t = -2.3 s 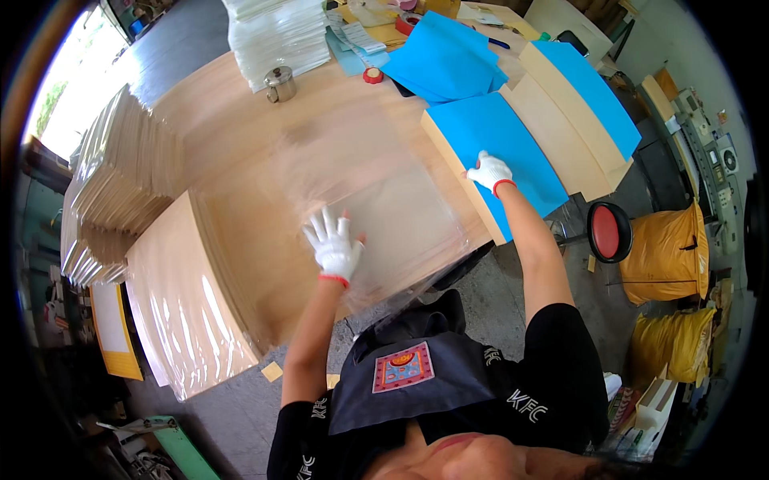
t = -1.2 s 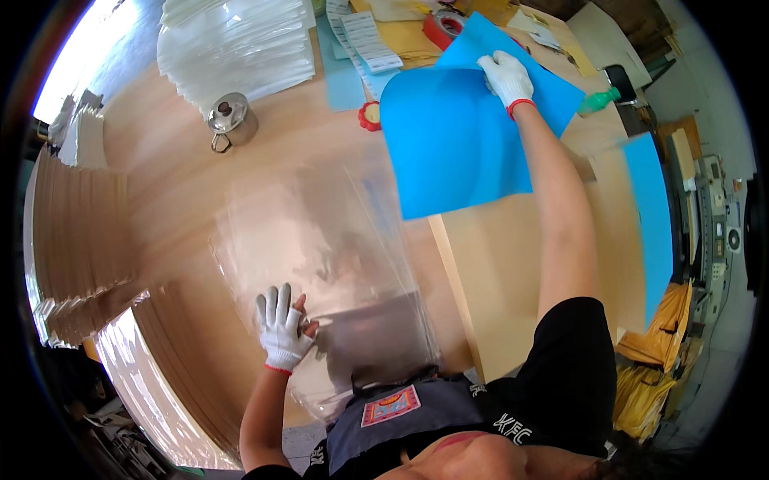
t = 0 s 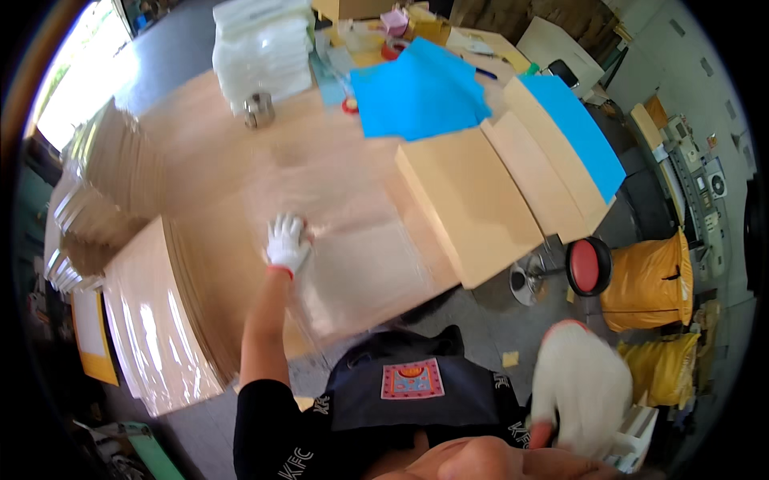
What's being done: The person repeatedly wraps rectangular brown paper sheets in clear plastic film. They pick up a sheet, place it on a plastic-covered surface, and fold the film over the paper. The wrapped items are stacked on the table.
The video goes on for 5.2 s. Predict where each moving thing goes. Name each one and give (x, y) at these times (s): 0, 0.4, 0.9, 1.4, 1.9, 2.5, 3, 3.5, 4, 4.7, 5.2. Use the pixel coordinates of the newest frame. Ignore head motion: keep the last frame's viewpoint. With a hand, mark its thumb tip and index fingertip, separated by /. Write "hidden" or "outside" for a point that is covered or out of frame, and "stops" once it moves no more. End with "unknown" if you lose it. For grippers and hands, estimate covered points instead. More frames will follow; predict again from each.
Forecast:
bundle of brown paper sheets: (471, 202) (471, 202) (471, 202) (471, 202) (488, 198) (491, 205) (489, 206) (490, 236) (489, 288) (433, 329) (414, 350)
left hand: (323, 231)/(318, 213) (351, 358)/(349, 343) (342, 390)/(336, 378) (353, 393)/(348, 380) (352, 393)/(349, 380) (443, 354)/(439, 325) (482, 253)/(487, 252) (437, 252)/(468, 254) (468, 319)/(471, 310) (372, 330)/(376, 316) (331, 307)/(333, 295)
right hand: (565, 388)/(597, 378) (491, 278)/(507, 265) (494, 271)/(511, 254) (497, 270)/(512, 253) (498, 268)/(512, 252) (501, 268)/(509, 253) (522, 268)/(504, 284) (516, 303)/(511, 295) (546, 276)/(551, 271) (483, 330)/(481, 321) (454, 337)/(464, 306)

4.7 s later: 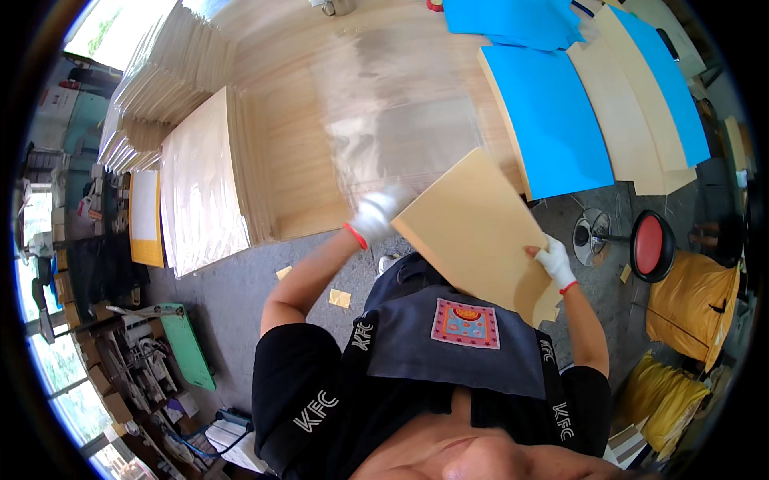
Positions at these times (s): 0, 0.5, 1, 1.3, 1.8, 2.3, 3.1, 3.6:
bundle of brown paper sheets: (478, 234) (452, 253) (450, 258) (450, 259) (457, 228) (457, 213) (403, 208) (402, 205)
clear plastic bag: (399, 120) (396, 118) (398, 116) (399, 119) (396, 118) (387, 116) (380, 106) (387, 104)
left hand: (414, 220)/(420, 208) (375, 191)/(379, 180) (371, 193)/(376, 181) (372, 189)/(370, 176) (340, 200)/(342, 194) (367, 216)/(370, 201) (339, 187)/(346, 187) (333, 197)/(344, 198)
right hand: (529, 249)/(529, 240) (498, 245)/(514, 217) (490, 246)/(506, 218) (491, 243)/(505, 215) (509, 225)/(516, 220) (514, 216)/(521, 210) (470, 166)/(473, 156) (468, 166)/(466, 170)

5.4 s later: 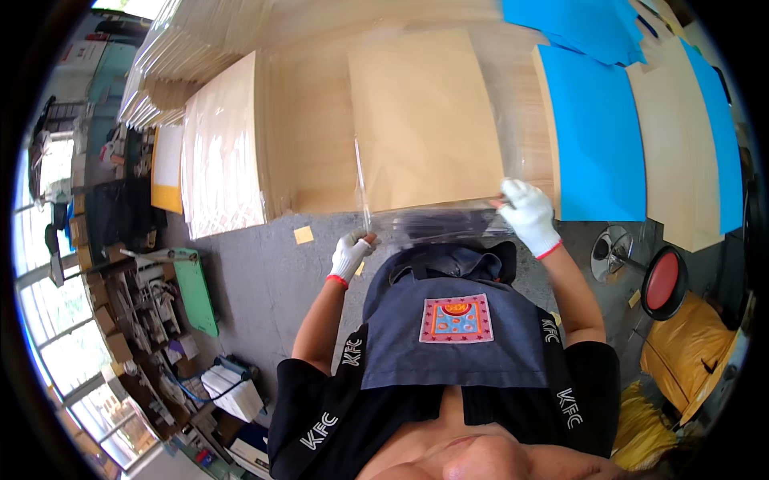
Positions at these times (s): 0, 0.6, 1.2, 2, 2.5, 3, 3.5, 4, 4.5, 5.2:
bundle of brown paper sheets: (425, 120) (421, 130) (421, 130) (421, 130) (421, 130) (422, 137) (419, 136) (416, 128) (384, 119) (225, 151)
clear plastic bag: (428, 132) (424, 135) (426, 133) (423, 131) (425, 138) (424, 135) (422, 134) (420, 125) (391, 115) (226, 150)
thin adhesive backing strip: hidden (429, 232) (590, 239) hidden hidden hidden hidden hidden hidden hidden
left hand: (369, 235)/(373, 239) (372, 233)/(379, 236) (371, 234)/(372, 235) (370, 231)/(369, 228) (359, 226)/(360, 226) (362, 204)/(361, 208) (401, 224)/(385, 196) (364, 198)/(358, 183) (300, 167)/(297, 141) (203, 221)/(191, 208)
right hand: (496, 209)/(501, 198) (392, 239)/(396, 232) (604, 278)/(608, 269) (505, 219)/(496, 210) (507, 213)/(509, 211) (512, 183)/(520, 180) (465, 209)/(483, 183) (498, 162)/(497, 158) (488, 166)/(489, 154) (268, 193)/(295, 179)

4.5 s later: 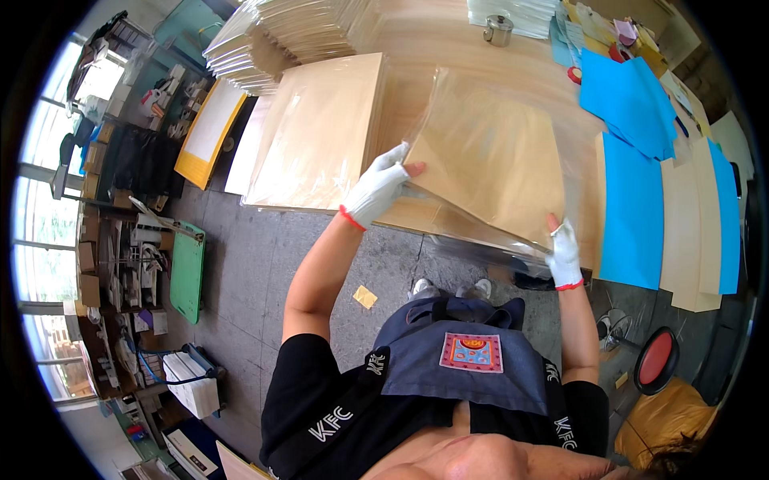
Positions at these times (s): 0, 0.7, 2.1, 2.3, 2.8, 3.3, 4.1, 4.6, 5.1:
bundle of brown paper sheets: (493, 156) (323, 128) (320, 122) stops
clear plastic bag: (493, 156) (323, 128) (320, 122) stops
blue paper sheet: (631, 212) (631, 212) (632, 211) (631, 212) (631, 212) (637, 201) (611, 104) (622, 112) (622, 112)
left hand: (417, 168)/(408, 147) (256, 191)/(246, 174) (503, 181)/(500, 156) (503, 181)/(499, 156) (500, 182)/(498, 158) (498, 184)/(497, 158) (490, 205)/(494, 171) (497, 188)/(498, 160) (503, 177)/(503, 154)
right hand: (551, 223)/(549, 214) (358, 184)/(383, 183) (598, 220)/(610, 226) (597, 220)/(609, 225) (596, 220)/(608, 225) (645, 193)/(642, 199) (632, 73)/(637, 80) (636, 167)/(636, 163) (595, 279)/(611, 273)

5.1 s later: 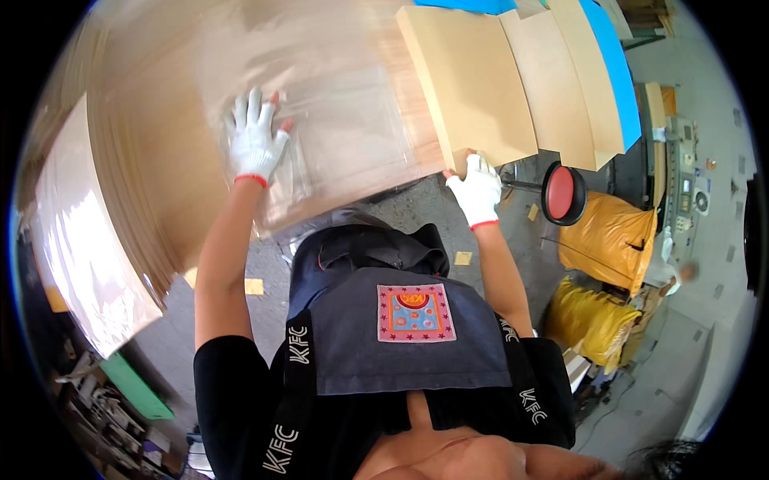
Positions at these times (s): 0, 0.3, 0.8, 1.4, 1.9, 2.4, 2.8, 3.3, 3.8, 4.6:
bundle of brown paper sheets: (471, 86) (476, 78) (479, 68) (483, 67) (485, 66) (484, 66) (484, 66) (485, 71) (471, 78) (462, 146)
left hand: (286, 123)/(274, 95) (283, 117)/(268, 88) (316, 302)/(316, 289) (310, 307)/(307, 294) stops
right hand: (456, 171)/(472, 157) (463, 164)/(477, 148) (470, 159)/(488, 140) (477, 156)/(492, 136) (481, 154)/(493, 136) (476, 156)/(492, 136) (479, 154)/(494, 140) (475, 161)/(491, 139) (472, 161)/(497, 141) (478, 242)/(469, 235)

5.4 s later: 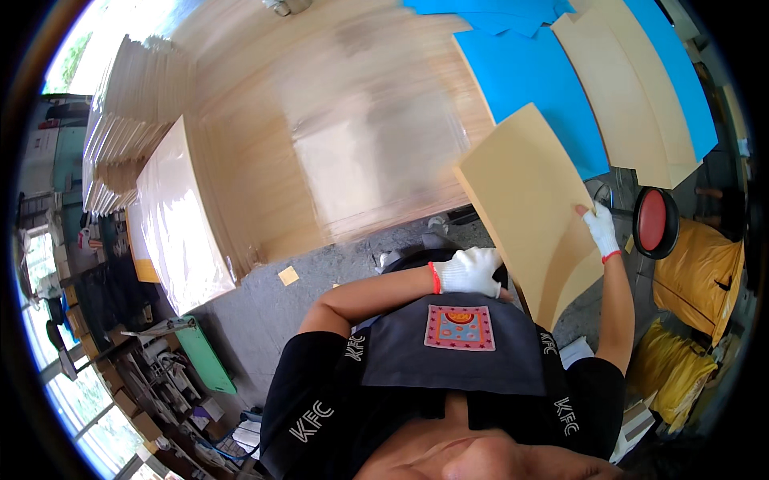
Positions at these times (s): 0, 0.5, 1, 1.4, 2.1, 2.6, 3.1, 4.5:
bundle of brown paper sheets: (531, 210) (452, 260) (442, 258) (455, 235) (428, 226) (439, 206) (393, 201) (370, 191)
clear plastic bag: (373, 138) (378, 128) (371, 135) (367, 134) (331, 148) (343, 133) (350, 105) (337, 116)
left hand: (507, 295)/(507, 256) (347, 203)/(344, 192) (324, 216)/(333, 207) (323, 226)/(331, 215) (302, 245)/(308, 227) (343, 242)/(324, 225) (332, 199)/(332, 183) (314, 237)/(321, 229)
right hand: (576, 207)/(577, 202) (498, 264)/(502, 256) (487, 252)/(496, 245) (506, 233)/(511, 227) (476, 213)/(480, 206) (495, 201)/(501, 194) (452, 177)/(469, 181) (451, 180)/(450, 177)

